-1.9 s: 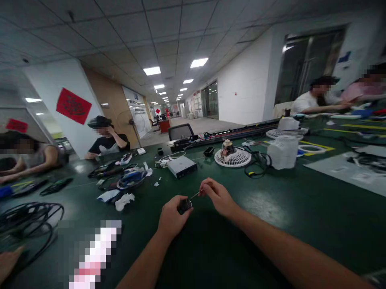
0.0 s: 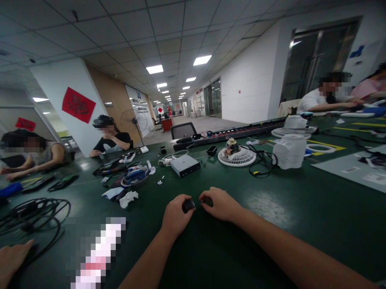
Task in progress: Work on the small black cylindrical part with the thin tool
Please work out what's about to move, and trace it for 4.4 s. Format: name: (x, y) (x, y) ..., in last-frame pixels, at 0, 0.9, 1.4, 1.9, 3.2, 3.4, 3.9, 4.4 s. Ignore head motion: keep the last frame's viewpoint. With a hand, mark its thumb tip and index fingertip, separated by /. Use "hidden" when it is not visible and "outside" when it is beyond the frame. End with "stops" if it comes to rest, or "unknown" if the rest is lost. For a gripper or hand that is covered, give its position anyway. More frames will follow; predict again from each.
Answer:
small black cylindrical part: (188, 206) (190, 206) (191, 207) (194, 211) (187, 205) stops
left hand: (192, 208)/(192, 199) (194, 211)/(196, 203) (196, 211)/(198, 203) (200, 216)/(201, 206) (192, 206)/(190, 199) stops
right hand: (203, 204)/(200, 201) (203, 200)/(195, 199) (202, 206)/(194, 204) (202, 206)/(205, 202) (204, 184)/(203, 188) stops

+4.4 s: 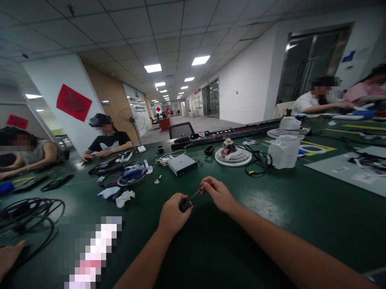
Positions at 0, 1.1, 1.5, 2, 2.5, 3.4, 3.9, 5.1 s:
small black cylindrical part: (185, 204) (184, 204) (184, 203) (184, 204) (186, 205) (191, 211) (190, 206) (183, 202)
thin red-handled screwdriver: (200, 189) (210, 188) (251, 182) hidden hidden hidden hidden (199, 188)
left hand: (189, 206)/(188, 199) (189, 206)/(187, 198) (189, 206)/(187, 198) (189, 206)/(187, 198) (190, 208)/(188, 199) (197, 215)/(199, 206) (194, 208)/(196, 196) (190, 203)/(187, 196)
right hand: (202, 182)/(201, 187) (207, 180)/(204, 184) (220, 178)/(224, 173) (232, 173)/(236, 168) (224, 180)/(222, 178) (198, 205)/(198, 200) (198, 200)/(197, 196) (202, 184)/(201, 185)

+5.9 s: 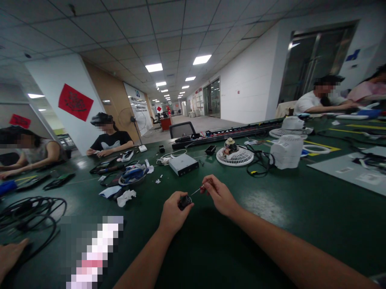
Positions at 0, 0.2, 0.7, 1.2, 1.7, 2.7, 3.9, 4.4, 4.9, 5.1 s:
thin red-handled screwdriver: (201, 189) (201, 188) (200, 189) (202, 190) (201, 189) (200, 190) (208, 191) (219, 192) (226, 191) (222, 188)
right hand: (204, 183)/(203, 185) (204, 183)/(202, 185) (204, 183)/(202, 185) (204, 183)/(203, 186) (204, 183)/(203, 186) (203, 184)/(202, 186) (203, 192)/(199, 192) (199, 208)/(197, 208) (202, 208)/(204, 202) (199, 206)/(199, 200)

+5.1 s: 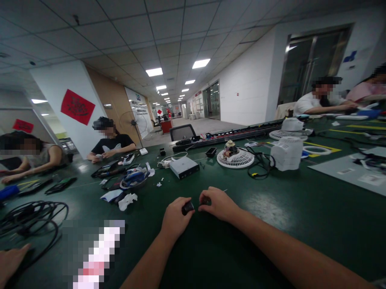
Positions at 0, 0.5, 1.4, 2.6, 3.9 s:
small black cylindrical part: (188, 207) (191, 209) (194, 213) (193, 212) (190, 208)
thin red-handled screwdriver: (223, 191) (222, 192) hidden (226, 186) (208, 194)
left hand: (192, 211)/(193, 199) (196, 213)/(198, 202) (201, 218)/(203, 207) (200, 217)/(202, 203) (194, 209)/(196, 200)
right hand: (200, 209)/(201, 203) (201, 200)/(196, 196) (201, 207)/(200, 207) (201, 206)/(206, 202) (201, 196)/(199, 192)

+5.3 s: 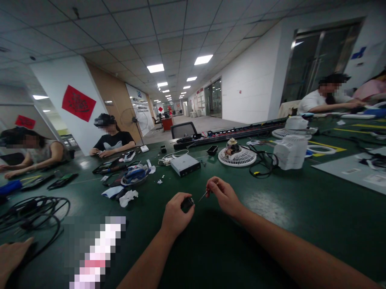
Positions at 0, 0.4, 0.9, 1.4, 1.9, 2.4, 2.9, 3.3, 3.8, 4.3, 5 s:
small black cylindrical part: (187, 204) (187, 203) (189, 205) (188, 205) (190, 206) (190, 205) (187, 205) (188, 205) (190, 204) (191, 206) (194, 210)
thin red-handled screwdriver: (206, 192) (207, 189) (204, 193) (201, 193) (204, 195) (204, 195) (225, 190) (220, 189) hidden hidden hidden
left hand: (191, 205)/(193, 197) (191, 205)/(193, 197) (193, 207)/(196, 199) (192, 206)/(194, 199) (193, 206)/(195, 199) (193, 207)/(196, 199) (190, 206)/(193, 197) (191, 206)/(194, 196) (194, 207)/(195, 191) (197, 209)/(197, 193) (199, 213)/(202, 197)
right hand: (208, 182)/(206, 189) (210, 181)/(208, 187) (207, 187)/(204, 191) (204, 187)/(202, 191) (202, 189)/(201, 192) (202, 190)/(201, 195) (201, 199)/(199, 196) (201, 202)/(197, 200) (198, 207)/(195, 204) (199, 204)/(196, 204) (201, 205)/(204, 202)

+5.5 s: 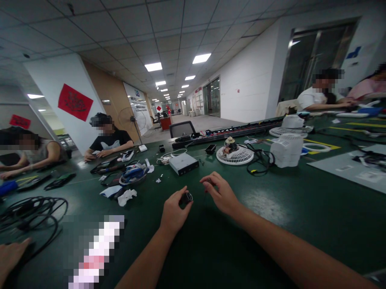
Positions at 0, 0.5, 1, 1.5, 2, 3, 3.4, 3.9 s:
thin red-handled screwdriver: hidden (203, 188) (202, 189) (203, 185) (204, 187) (202, 187) (214, 184) (227, 183)
left hand: (190, 202)/(188, 187) (190, 202)/(189, 190) stops
right hand: (204, 182)/(200, 184) (205, 181)/(203, 185) (205, 181)/(203, 185) (208, 177)/(206, 182) (208, 179)/(206, 183) (205, 179)/(204, 184) (204, 189)/(208, 187) (206, 195)/(205, 196)

